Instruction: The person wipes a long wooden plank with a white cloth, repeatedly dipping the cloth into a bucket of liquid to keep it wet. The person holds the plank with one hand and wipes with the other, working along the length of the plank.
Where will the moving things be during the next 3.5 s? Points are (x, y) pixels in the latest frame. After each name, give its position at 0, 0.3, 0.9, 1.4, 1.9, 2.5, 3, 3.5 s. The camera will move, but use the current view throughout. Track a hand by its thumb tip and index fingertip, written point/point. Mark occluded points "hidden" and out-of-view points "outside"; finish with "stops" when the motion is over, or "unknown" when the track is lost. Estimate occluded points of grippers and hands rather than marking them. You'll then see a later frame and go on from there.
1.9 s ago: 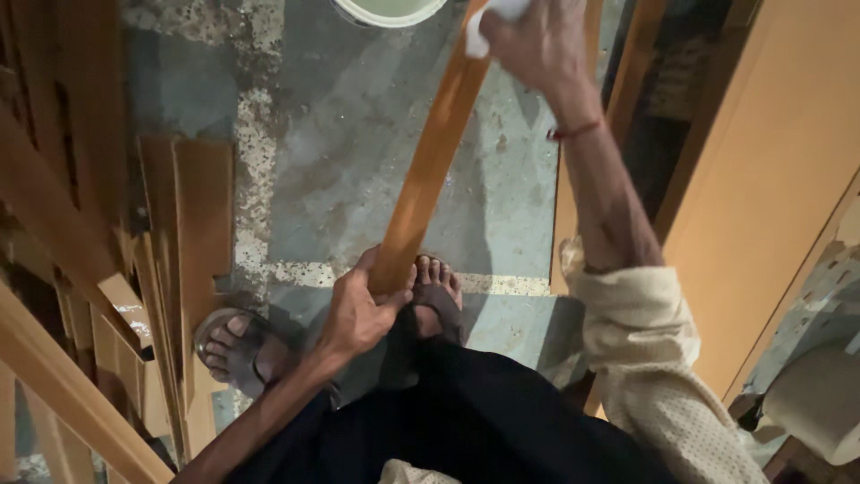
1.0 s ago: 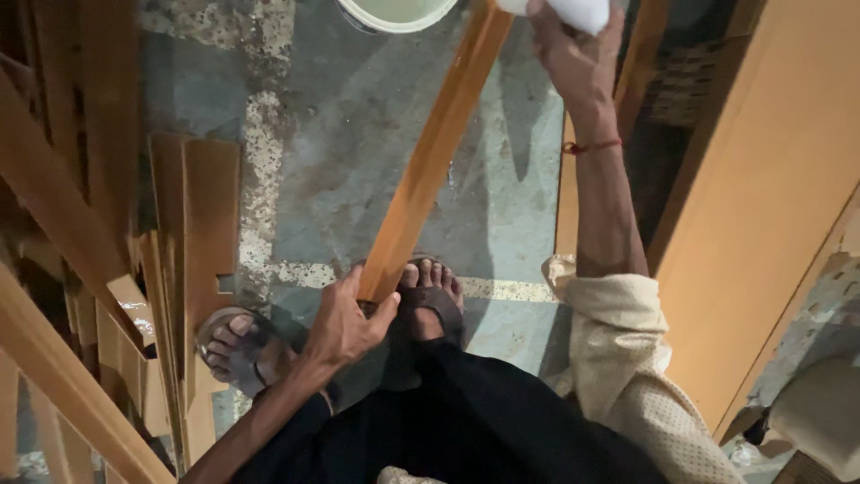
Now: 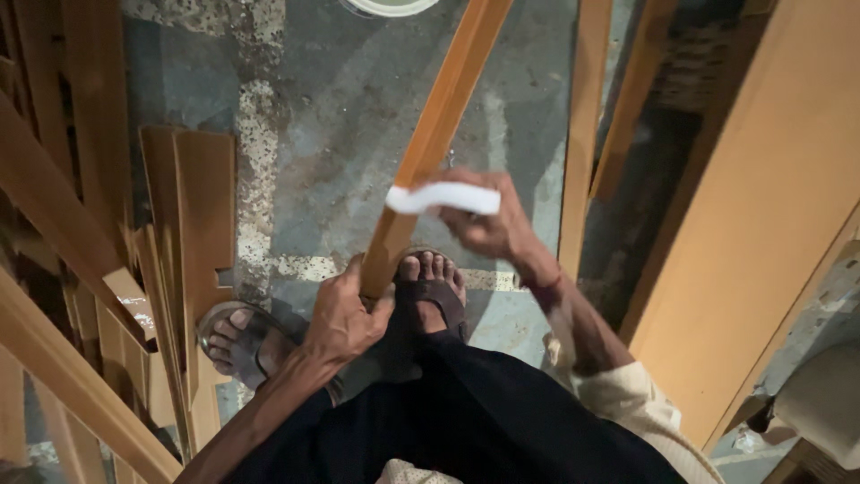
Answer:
long brown angled plank: (434, 134) (435, 135) (430, 142) (426, 162) (429, 138) (431, 132) stops
white foam wiping cloth: (443, 199) (485, 177) (442, 232) (484, 136) (535, 70) (556, 87) (525, 53) (495, 19)
left hand: (391, 288)/(380, 264) (402, 279)/(387, 259) (409, 268)/(403, 248) (402, 274)/(399, 250) (387, 267)/(372, 236) (392, 270)/(379, 232) (389, 270)/(376, 237) (386, 258)/(392, 243)
right hand: (445, 209)/(424, 188) (470, 195)/(463, 172) (430, 229)/(432, 228) (464, 137)/(461, 137) (513, 75)/(514, 70) (540, 89)/(537, 93) unknown

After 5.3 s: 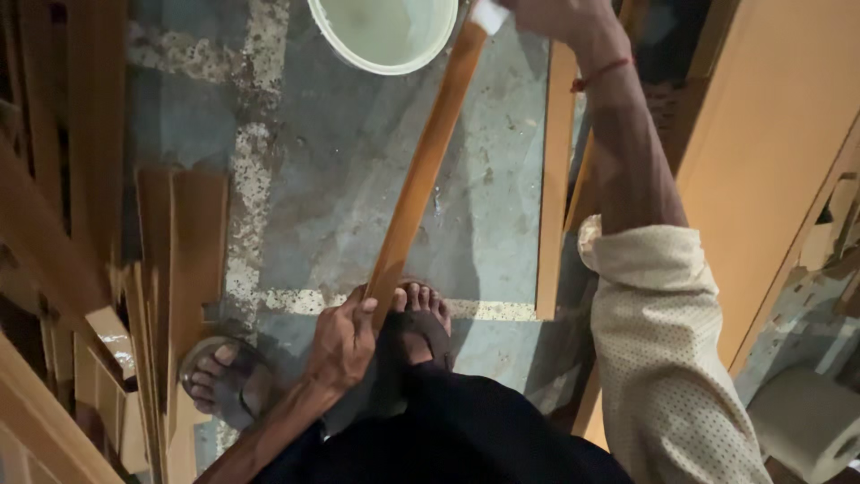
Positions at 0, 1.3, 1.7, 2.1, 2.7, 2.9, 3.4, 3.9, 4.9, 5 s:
long brown angled plank: (430, 155) (426, 183) (423, 183) (426, 179) (446, 122) (448, 103) (450, 106) (462, 86) (463, 99) (468, 98)
white foam wiping cloth: (489, 13) (504, 107) (496, 184) (491, 79) (514, 172) (476, 1) outside outside (533, 120) (516, 132)
left hand: (369, 297)/(381, 289) (367, 301)/(390, 298) (371, 298)/(395, 292) (374, 297)/(392, 277) (376, 274)/(394, 290) (380, 274)/(403, 283) (383, 279)/(403, 276) (399, 244)/(419, 242) (404, 236)/(419, 224) (408, 239)/(420, 226)
right hand: (502, 16)/(511, 13) (484, 114)/(490, 111) (472, 190)/(479, 180) (474, 87)/(487, 88) (483, 177)/(490, 159) (441, 19)/outside outside outside (538, 114)/(530, 111) (510, 131)/(511, 123)

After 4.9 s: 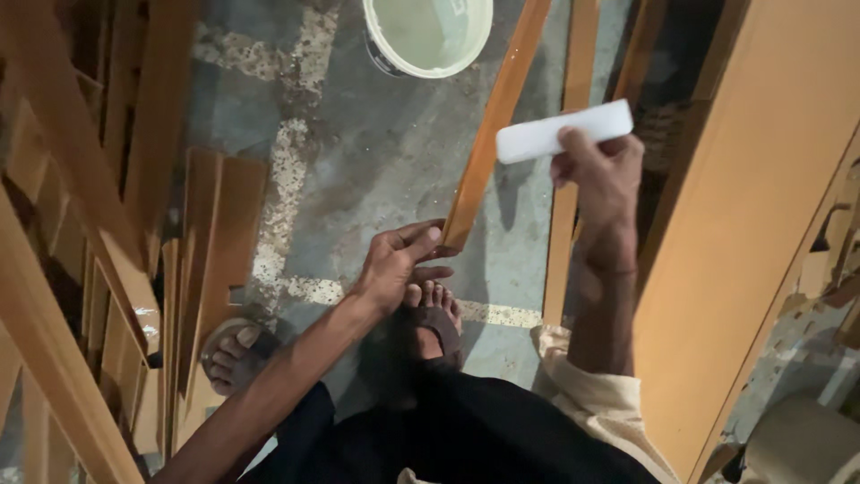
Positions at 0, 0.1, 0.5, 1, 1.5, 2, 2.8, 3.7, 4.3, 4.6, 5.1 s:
long brown angled plank: (500, 110) (504, 110) (495, 132) (490, 137) (487, 133) (473, 141) (469, 141) (460, 139) (462, 134) (456, 151) (461, 132)
white foam wiping cloth: (564, 132) (548, 140) (508, 199) (568, 146) (506, 154) (489, 247) (524, 222) (537, 155) (463, 250) (519, 120) (492, 204)
left hand: (435, 231)/(448, 222) (439, 234)/(449, 224) (440, 239)/(445, 225) (432, 239)/(436, 226) (430, 237)/(433, 226) (419, 228)/(422, 218) (409, 222)/(421, 208) (404, 234)/(420, 209) (399, 230)/(415, 208) (399, 231)/(415, 209) (400, 238)/(409, 208)
right hand: (569, 126)/(561, 124) (544, 138)/(544, 133) (497, 205)/(503, 197) (553, 146)/(554, 142) (497, 158)/(499, 156) (484, 242)/(484, 232) (518, 226)/(509, 211) (522, 154)/(519, 139) (467, 251)/(455, 228) (506, 128)/(504, 109) (486, 212)/(474, 192)

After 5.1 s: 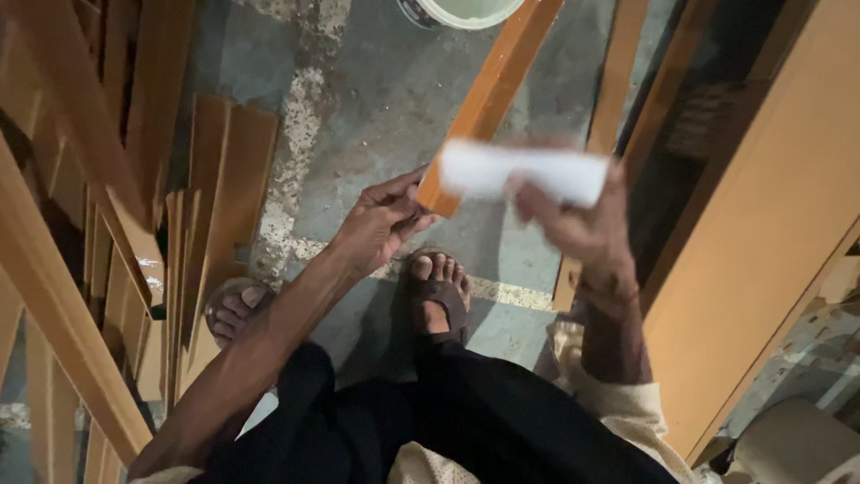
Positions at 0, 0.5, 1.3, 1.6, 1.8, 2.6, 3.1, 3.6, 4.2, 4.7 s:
long brown angled plank: (493, 94) (495, 95) (522, 74) (511, 88) (504, 101) (506, 104) (508, 105) (519, 88) (508, 107) (526, 73)
white foam wiping cloth: (524, 172) (499, 206) (475, 138) (480, 185) (560, 166) (531, 189) (514, 197) (501, 147) (544, 175) (587, 170)
left hand: (417, 203)/(429, 173) (421, 205)/(433, 170) (430, 198)/(444, 183) (429, 202)/(445, 187) (429, 201)/(444, 185) (432, 211)/(443, 188) (432, 206)/(446, 189) stops
right hand: (516, 180)/(505, 157) (493, 205)/(479, 180) (465, 152)/(463, 125) (478, 206)/(467, 194) (556, 168)/(535, 157) (511, 200)/(511, 177) (499, 211)/(491, 187) (492, 161)/(490, 137) (530, 175)/(534, 154) (570, 167)/(575, 145)

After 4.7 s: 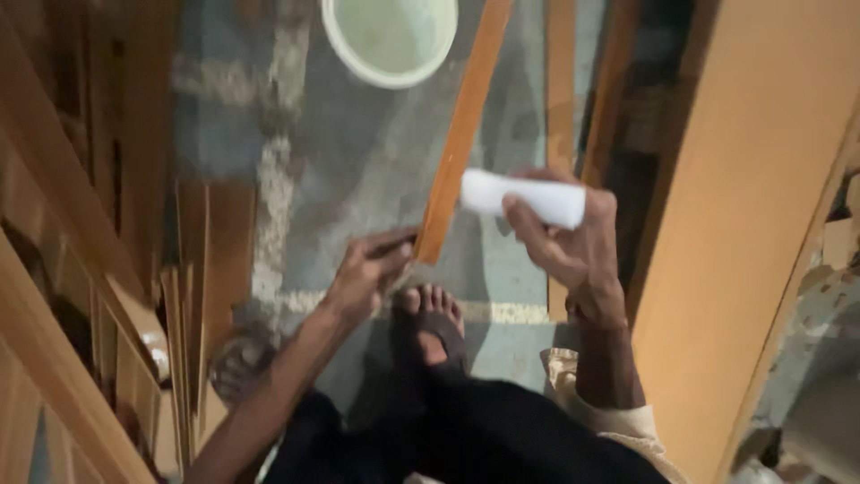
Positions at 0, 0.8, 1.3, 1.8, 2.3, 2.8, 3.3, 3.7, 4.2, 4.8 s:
long brown angled plank: (465, 121) (528, 46) (524, 47) (518, 39) stops
white foam wiping cloth: (524, 199) (472, 238) (615, 191) (579, 183) (579, 179) (575, 168) (568, 177) (610, 183) (632, 153) hidden
long brown angled plank: (560, 128) (560, 128) (560, 128) (552, 128) (552, 127) (551, 122) (542, 141) (573, 140) (490, 106) (458, 105)
left hand: (406, 249)/(420, 234) (395, 230)/(409, 241) (392, 225)/(385, 202) (391, 242)/(381, 211) (397, 249)/(384, 216) (397, 252)/(385, 222) (399, 254)/(391, 226) (412, 261)/(407, 233) (441, 270)/(444, 260) (403, 249)/(411, 234)
right hand: (507, 200)/(509, 179) (466, 248)/(460, 226) (590, 214)/(615, 173) (547, 215)/(573, 176) (546, 211)/(574, 169) (543, 209)/(569, 158) (529, 210)/(565, 169) (557, 203)/(610, 173) (526, 178)/(607, 143) (600, 143)/(715, 63)

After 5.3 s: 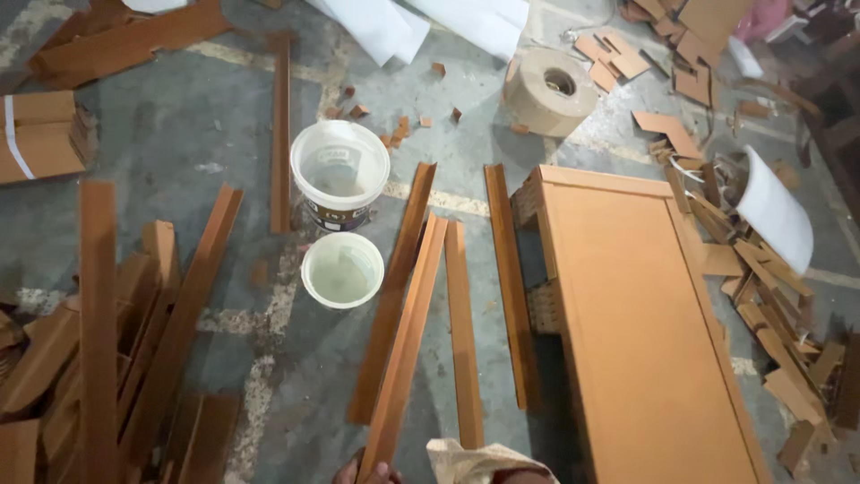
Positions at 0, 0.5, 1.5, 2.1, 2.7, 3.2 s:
white foam wiping cloth: hidden hidden (347, 261) (347, 264) (387, 243) (413, 274)
long brown angled plank: (408, 336) (408, 337) (404, 343) (400, 343) (395, 347) (392, 349)
left hand: (382, 457)/(385, 438) (377, 450)/(382, 436) (392, 469)/(396, 462) (387, 473)/(386, 459) (376, 480)/(374, 468) (376, 477)/(375, 477)
right hand: (463, 309)/(487, 260) (496, 305)/(507, 260) (341, 268)/(343, 251) (340, 277)/(347, 263) (401, 227)/(400, 235) (422, 261)/(423, 270)

